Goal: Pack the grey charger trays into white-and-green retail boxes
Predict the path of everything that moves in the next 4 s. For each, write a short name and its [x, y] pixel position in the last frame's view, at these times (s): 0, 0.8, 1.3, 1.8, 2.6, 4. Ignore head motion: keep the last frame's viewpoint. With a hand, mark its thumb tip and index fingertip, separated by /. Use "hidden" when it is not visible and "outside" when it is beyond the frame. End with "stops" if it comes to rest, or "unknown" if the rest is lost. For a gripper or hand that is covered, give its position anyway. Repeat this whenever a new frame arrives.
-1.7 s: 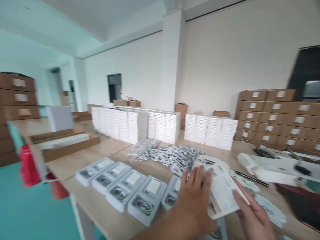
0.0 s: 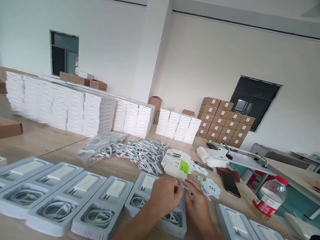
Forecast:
white-and-green retail box: [177, 163] [173, 163] [174, 193] [170, 222] [174, 228] [180, 228]
left hand: [180, 185]/[179, 193] [165, 163]/[166, 176] [172, 181]/[177, 170] [178, 196]/[179, 190] [183, 208]/[184, 204] [182, 220]/[191, 218]
right hand: [187, 188]/[182, 180] [193, 172]/[187, 166] [198, 174]/[196, 167] [186, 197]/[184, 193] [191, 214]/[190, 216] [197, 165]/[199, 164]

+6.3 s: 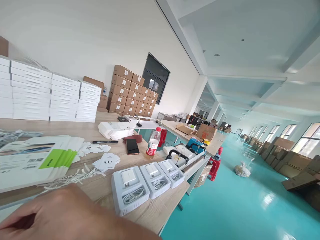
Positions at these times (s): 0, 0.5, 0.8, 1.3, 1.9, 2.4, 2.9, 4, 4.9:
thin white backing strip: hidden hidden [42, 209] [65, 194] hidden hidden hidden hidden hidden

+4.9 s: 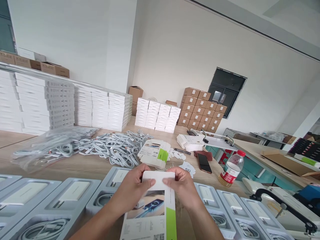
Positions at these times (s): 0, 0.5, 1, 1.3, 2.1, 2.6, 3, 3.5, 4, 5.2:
white-and-green retail box: [151, 212] [147, 199] [147, 199] [152, 189] [153, 190] [148, 204] [148, 207] [149, 207] [147, 203] [150, 209]
left hand: [155, 179]/[150, 180] [144, 162]/[157, 170] unknown
right hand: [163, 179]/[166, 177] [171, 167]/[172, 167] [166, 174]/[166, 174] [169, 171]/[160, 172] [168, 174]/[168, 157] [168, 171]/[167, 170] [171, 170]/[172, 175] [166, 178]/[167, 179] [170, 173]/[162, 172] [172, 168]/[169, 171]

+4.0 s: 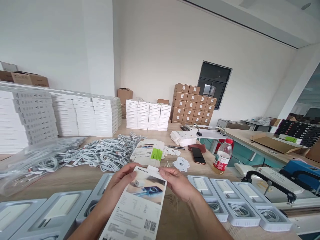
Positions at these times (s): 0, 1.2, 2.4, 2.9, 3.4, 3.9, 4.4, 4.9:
white-and-green retail box: [138, 207] [142, 212] [141, 162] [143, 164] [136, 154] [125, 151] [152, 162] [154, 161]
grey charger tray: hidden hidden [138, 200] [138, 200] [138, 199] [149, 188] [177, 155] hidden
small white paper card: hidden [181, 163] [178, 155] hidden hidden hidden hidden hidden
white hang tab: [154, 171] [157, 175] hidden hidden hidden hidden [129, 166] [135, 174]
left hand: [138, 170]/[141, 167] [142, 177]/[146, 172] [125, 165]/[126, 165] [129, 167]/[130, 167] [123, 165]/[124, 163] [119, 164]/[117, 157] [142, 175]/[139, 167] [145, 173]/[146, 162]
right hand: [159, 172]/[152, 173] [164, 167]/[162, 170] [184, 153]/[182, 154] [169, 165]/[163, 157] [145, 207]/[143, 182] [159, 189]/[155, 166] [176, 158]/[185, 151] [169, 159]/[180, 148]

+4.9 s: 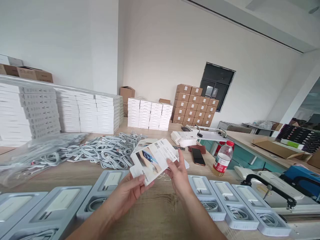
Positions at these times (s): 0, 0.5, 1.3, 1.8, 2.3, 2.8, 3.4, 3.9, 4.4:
white-and-green retail box: [154, 160] [150, 184] [140, 205] [140, 209] [139, 210] [139, 209] [139, 210] [141, 191] [155, 175]
white hang tab: [135, 171] [147, 220] hidden hidden hidden hidden hidden [123, 227] hidden
left hand: [145, 171]/[146, 160] [145, 171]/[140, 156] [142, 173]/[145, 164] [146, 180]/[150, 172] [145, 180]/[149, 165] [144, 180]/[148, 166] [142, 178]/[146, 170] [136, 163]/[137, 156] [153, 214]/[149, 170]
right hand: [170, 159]/[180, 148] [165, 165]/[164, 154] [159, 170]/[159, 168] [158, 172]/[158, 174] [155, 178]/[156, 179] [154, 176]/[155, 179] [156, 176]/[154, 178] [159, 170]/[156, 163] [165, 170]/[165, 162]

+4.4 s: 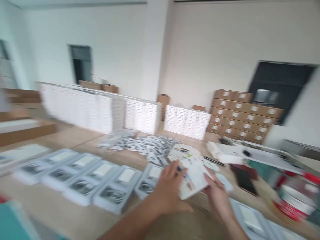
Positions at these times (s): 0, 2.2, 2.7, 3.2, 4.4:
white-and-green retail box: [191, 176] [42, 146] [42, 146] hidden hidden
white-and-green retail box: [182, 152] [182, 152] [182, 152] [182, 152] [163, 179]
right hand: [205, 173]/[203, 166] [187, 182]/[183, 189] [187, 180]/[181, 178] [199, 174]/[192, 170] [183, 201]/[173, 189]

